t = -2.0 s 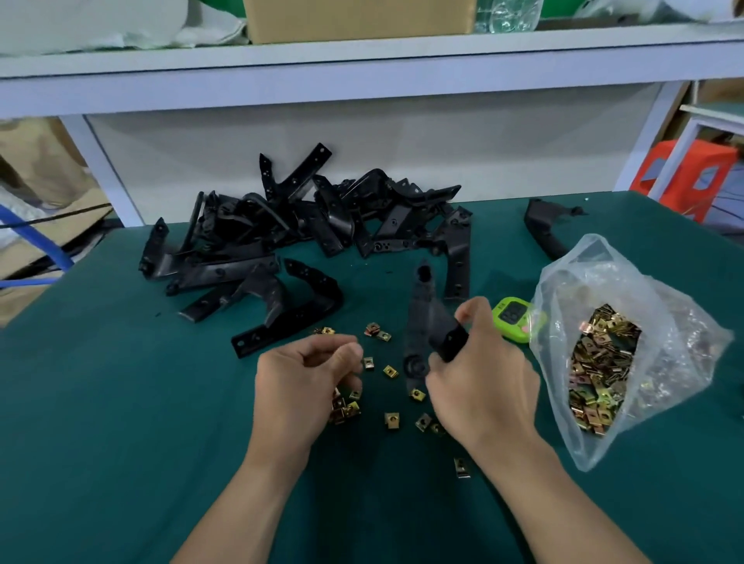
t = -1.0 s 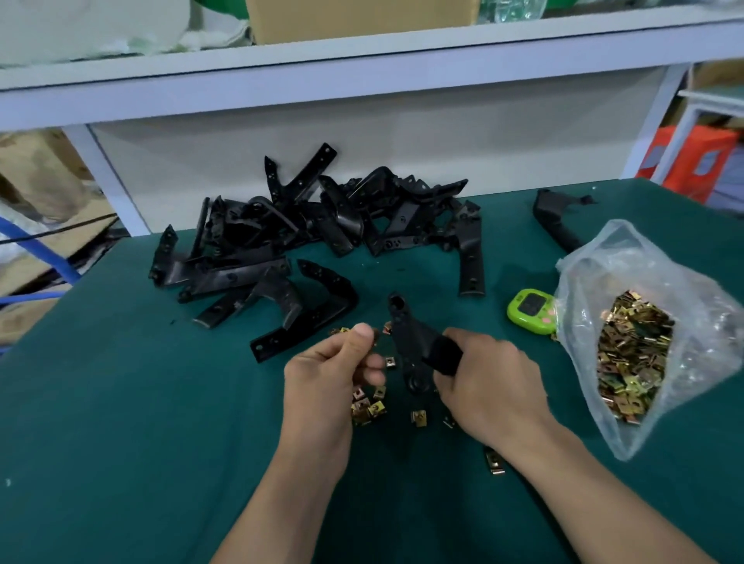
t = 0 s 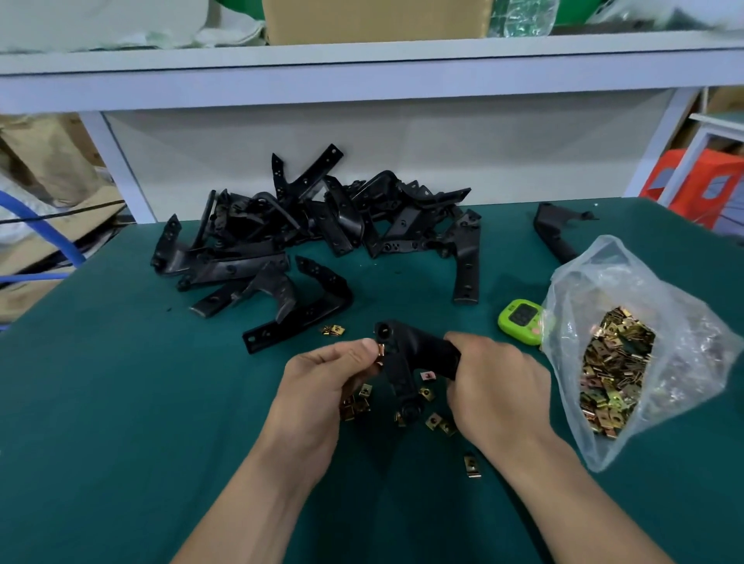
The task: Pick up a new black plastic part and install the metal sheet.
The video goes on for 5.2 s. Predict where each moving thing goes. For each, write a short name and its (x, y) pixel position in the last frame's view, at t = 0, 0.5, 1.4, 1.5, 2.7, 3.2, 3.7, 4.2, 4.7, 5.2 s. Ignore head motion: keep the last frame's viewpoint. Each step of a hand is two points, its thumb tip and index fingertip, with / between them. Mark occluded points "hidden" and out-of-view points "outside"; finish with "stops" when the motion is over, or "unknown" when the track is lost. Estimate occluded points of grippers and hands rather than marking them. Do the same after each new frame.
black plastic bracket: (418, 349) (421, 346) (423, 343) (442, 333) (442, 339) (444, 340) (444, 339) (438, 346) stops
small brass metal clip: (380, 351) (385, 343) (391, 336) (417, 318) (422, 312) (425, 310) (424, 315) (417, 322) (417, 324) (414, 327)
small brass metal clip: hidden hidden hidden hidden (388, 349) (391, 347) (408, 371) (411, 373) (407, 371) (415, 373)
left hand: (380, 341)/(389, 352) (404, 349)/(400, 348) (396, 342)/(397, 367) (373, 328)/(377, 332) (373, 343)/(392, 338) (388, 349)/(399, 336) (417, 386)/(406, 371) (412, 378)/(406, 365) (418, 385)/(403, 365) (424, 382)/(407, 357)
right hand: (473, 377)/(464, 372) (469, 379)/(460, 369) (466, 376)/(459, 370) (475, 368)/(470, 364) (456, 371)/(459, 370) (456, 370)/(458, 369) (463, 366)/(457, 358) (461, 378)/(452, 371) (464, 376)/(457, 371) (471, 376)/(462, 365)

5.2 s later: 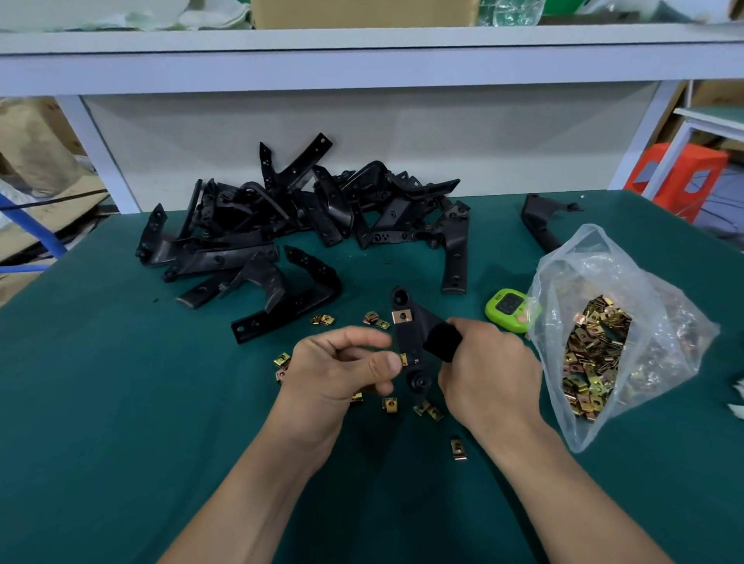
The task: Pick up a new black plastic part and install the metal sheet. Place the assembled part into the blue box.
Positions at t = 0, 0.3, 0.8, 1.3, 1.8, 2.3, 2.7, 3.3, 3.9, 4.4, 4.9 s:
black plastic bracket: (424, 331) (421, 334) (411, 337) (415, 334) (424, 325) (400, 320) (389, 324) (395, 317) (531, 344) outside hidden
small brass metal clip: (402, 316) (398, 316) (391, 312) (397, 311) (401, 308) (375, 306) (358, 326) (362, 316) (474, 313) outside hidden
small brass metal clip: (402, 359) (403, 358) (397, 357) (405, 354) (399, 353) (375, 343) hidden hidden hidden hidden hidden
left hand: (411, 368)/(395, 344) (423, 371)/(398, 330) (404, 340)/(439, 363) (407, 327)/(437, 369) (403, 359)/(422, 369) (360, 326)/(383, 344) (382, 342)/(374, 317) (387, 331)/(391, 313) (479, 328)/(480, 325) outside outside
right hand: (458, 364)/(449, 352) (457, 364)/(451, 353) (434, 375)/(436, 366) (436, 370)/(435, 370) (443, 360)/(447, 353) (417, 349)/(419, 309) (419, 353)/(412, 332) (419, 355)/(415, 334) (597, 439)/(582, 388) outside outside

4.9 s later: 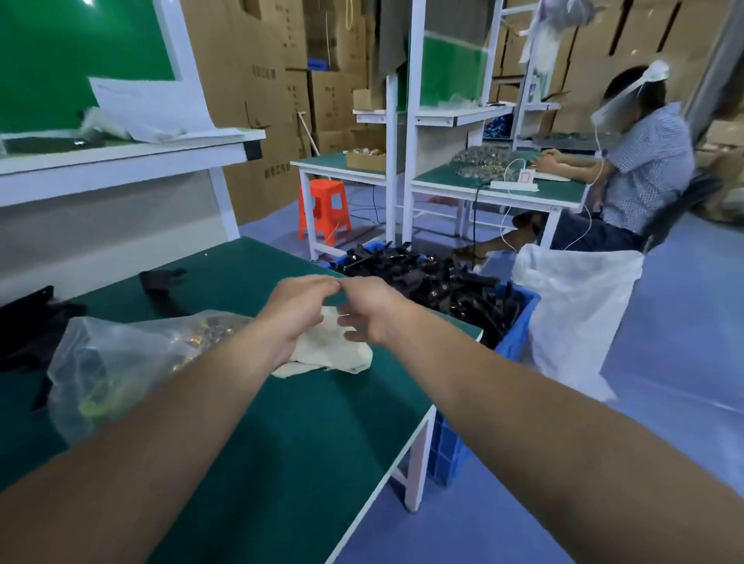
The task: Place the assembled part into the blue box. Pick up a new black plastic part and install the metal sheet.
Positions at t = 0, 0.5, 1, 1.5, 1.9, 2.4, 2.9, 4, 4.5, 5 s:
left hand: (337, 288)/(345, 282) (97, 350)/(127, 335) outside outside outside outside outside outside outside outside
right hand: (333, 288)/(328, 293) (114, 387)/(82, 387) outside outside outside outside outside outside outside outside

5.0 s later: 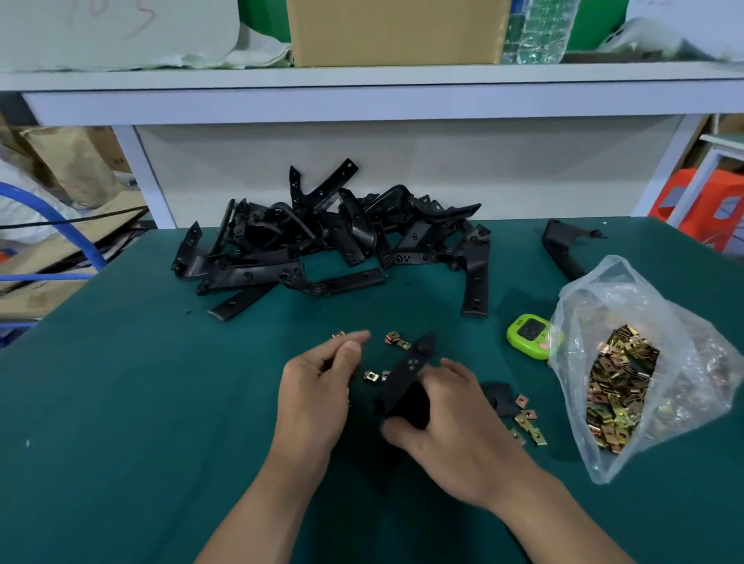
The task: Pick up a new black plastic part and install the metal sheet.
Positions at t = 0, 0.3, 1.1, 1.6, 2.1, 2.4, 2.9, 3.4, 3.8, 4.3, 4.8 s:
black plastic bracket: (412, 398) (426, 388) (425, 411) (430, 415) (423, 420) (419, 419) (416, 428) (418, 424) (427, 433) (427, 441) (415, 398)
small brass metal clip: hidden hidden (389, 369) (407, 386) (401, 390) hidden hidden hidden (415, 390) (413, 388) (385, 367)
left hand: (354, 340)/(370, 329) (348, 341)/(362, 333) (389, 368)/(389, 353) (410, 386)/(407, 375) (401, 392)/(402, 393) (398, 392)/(403, 397) (395, 399)/(405, 389) (414, 388)/(416, 395) (427, 400)/(410, 407) (432, 401)/(422, 403) (399, 372)/(392, 386)
right hand: (380, 421)/(383, 405) (423, 375)/(442, 410) (445, 379)/(430, 407) (435, 392)/(432, 402) (437, 396)/(420, 401) (442, 406)/(423, 400) (432, 398)/(417, 400) (434, 402)/(418, 392) (444, 404)/(429, 390) (439, 403)/(422, 391) (426, 366)/(428, 345)

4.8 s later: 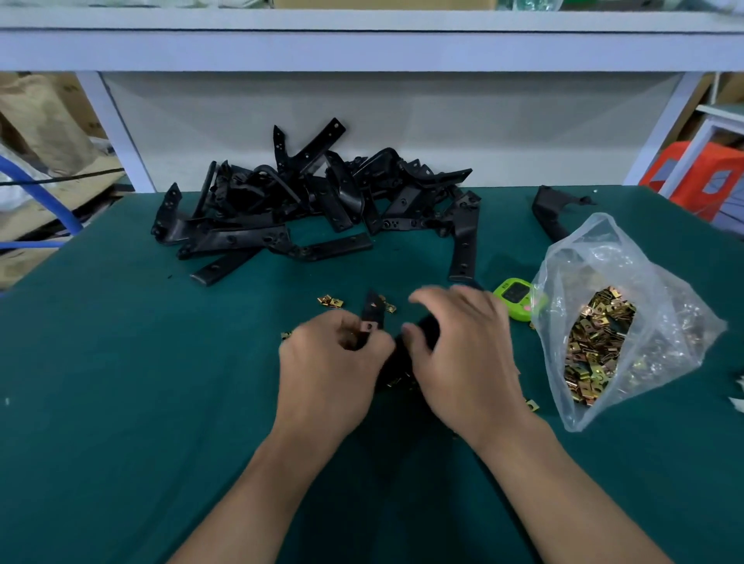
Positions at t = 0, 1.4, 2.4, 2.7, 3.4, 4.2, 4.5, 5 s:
black plastic bracket: (398, 355) (450, 350) (449, 353) (451, 352) (450, 352) (447, 351) (450, 351) (443, 356)
small brass metal clip: (369, 327) (418, 328) (416, 331) (419, 328) (418, 328) (417, 328) (421, 326) (411, 340)
small brass metal clip: hidden hidden hidden (359, 338) (353, 337) (397, 341) (411, 364) (412, 382)
left hand: (382, 330)/(376, 345) (377, 329)/(374, 335) (375, 332)/(367, 361) (368, 342)/(356, 361) (366, 328)/(376, 324) (395, 340)/(405, 331) (417, 374)/(414, 357) (417, 391)/(425, 346)
right hand: (409, 325)/(412, 305) (441, 299)/(440, 318) (443, 301)/(440, 317) (444, 300)/(442, 318) (443, 300)/(440, 317) (440, 295)/(437, 314) (444, 294)/(439, 315) (437, 299)/(432, 320)

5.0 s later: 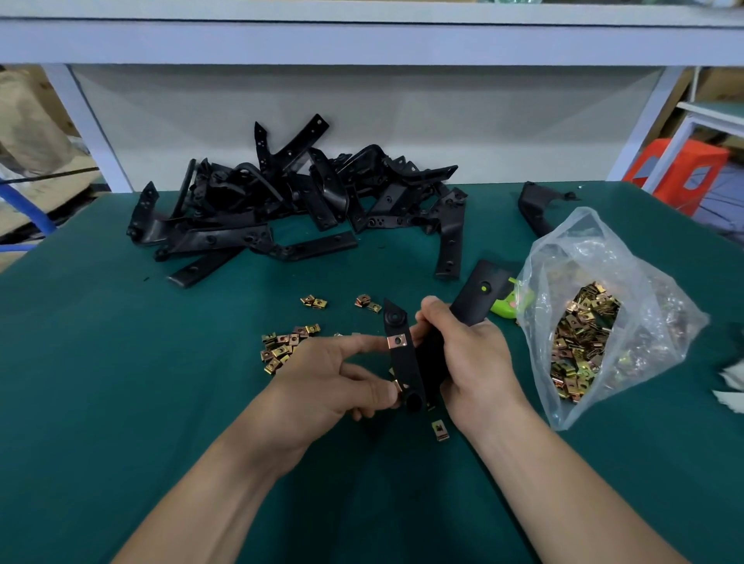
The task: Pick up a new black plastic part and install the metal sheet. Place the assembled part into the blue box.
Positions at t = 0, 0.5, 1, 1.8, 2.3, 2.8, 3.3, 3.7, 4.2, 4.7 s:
black plastic bracket: (429, 357) (425, 364) (428, 353) (410, 344) (389, 351) (370, 348) (645, 385) outside hidden hidden
small brass metal clip: (396, 341) (391, 346) (396, 321) (380, 315) (352, 324) (330, 315) hidden hidden hidden hidden
small brass metal clip: (396, 385) (397, 374) (398, 363) (372, 352) hidden hidden hidden hidden hidden hidden
left hand: (401, 394)/(409, 347) (412, 391)/(414, 336) (403, 324)/(376, 385) (394, 345)/(382, 372) (368, 337)/(369, 347) (347, 321)/(349, 319) (617, 295)/(652, 334) outside outside outside
right hand: (422, 298)/(417, 320) (420, 300)/(415, 326) (442, 288)/(428, 308) (425, 295)/(410, 310) (401, 312)/(389, 313) (393, 336)/(382, 314) (724, 370)/(702, 358) outside outside outside

